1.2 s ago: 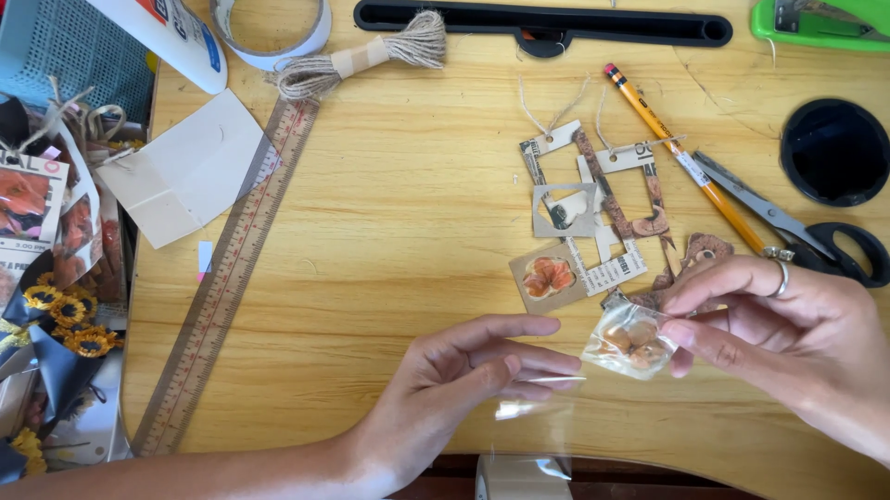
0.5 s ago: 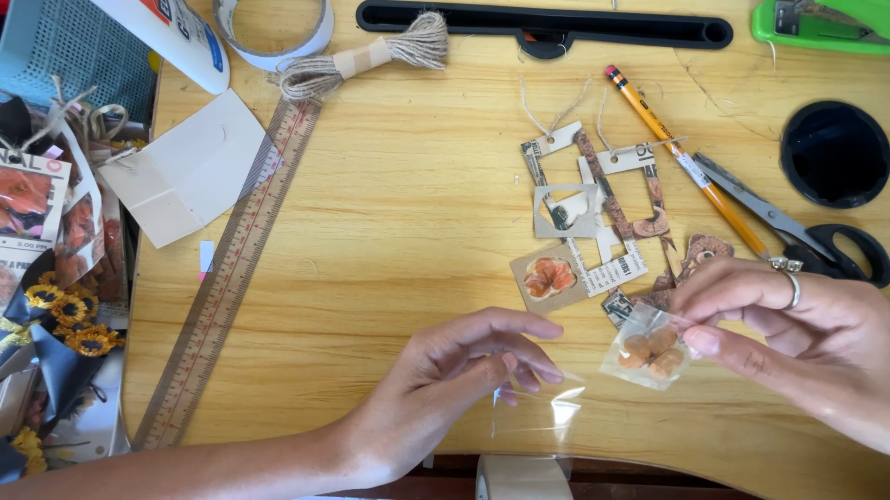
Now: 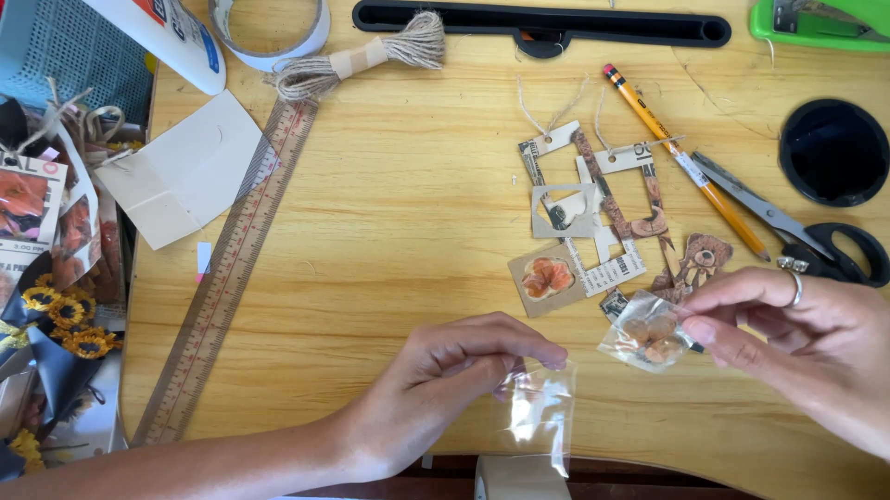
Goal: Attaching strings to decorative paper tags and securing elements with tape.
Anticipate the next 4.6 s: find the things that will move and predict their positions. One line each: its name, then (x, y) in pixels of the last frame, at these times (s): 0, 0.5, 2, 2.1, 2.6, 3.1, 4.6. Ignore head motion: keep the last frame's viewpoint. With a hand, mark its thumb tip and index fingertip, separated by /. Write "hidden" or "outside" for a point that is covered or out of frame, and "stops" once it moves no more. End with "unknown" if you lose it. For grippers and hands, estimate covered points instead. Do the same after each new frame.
small clear packet with orange dried flower: (648, 333) (615, 394) (537, 419) (537, 418) (534, 419) (531, 419) (530, 426)
strip of clear tape: (537, 410) (532, 411) (530, 397) (530, 397) (529, 394) (527, 395) (534, 401)
left hand: (513, 358)/(560, 363) (511, 356)/(556, 356) (511, 357)/(558, 354) (513, 358)/(556, 353) (517, 359)/(560, 353) (516, 363)/(561, 357) (511, 376)/(569, 366)
right hand: (693, 339)/(681, 318) (660, 393)/(646, 377) (559, 404)/(577, 408) (560, 401)/(578, 408) (556, 403)/(575, 407) (550, 398)/(597, 390) (586, 389)/(569, 388)

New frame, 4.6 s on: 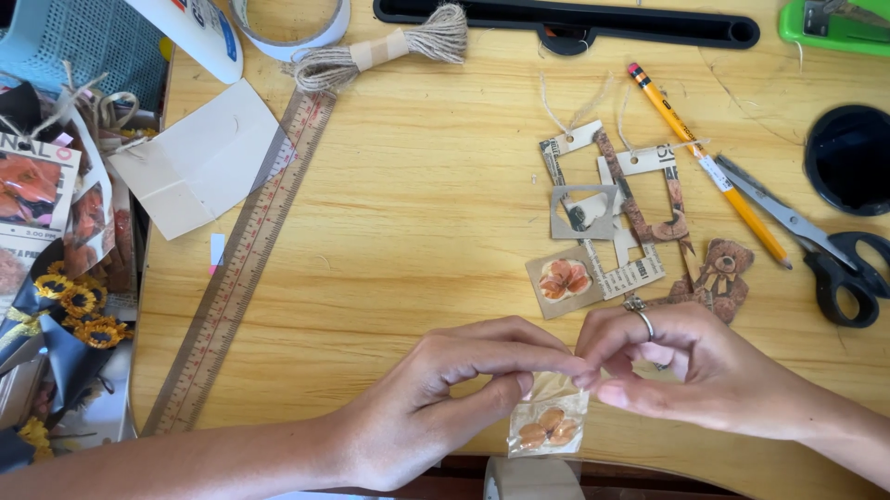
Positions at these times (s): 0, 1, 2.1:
small clear packet with orange dried flower: (547, 428) (552, 437) (563, 440)
strip of clear tape: (551, 403) (556, 416) (558, 428)
left hand: (532, 377)/(590, 368) (529, 376)/(583, 343) outside/(508, 459)
right hand: (604, 392)/(584, 390) (594, 408)/(556, 402) (575, 402)/(562, 388)

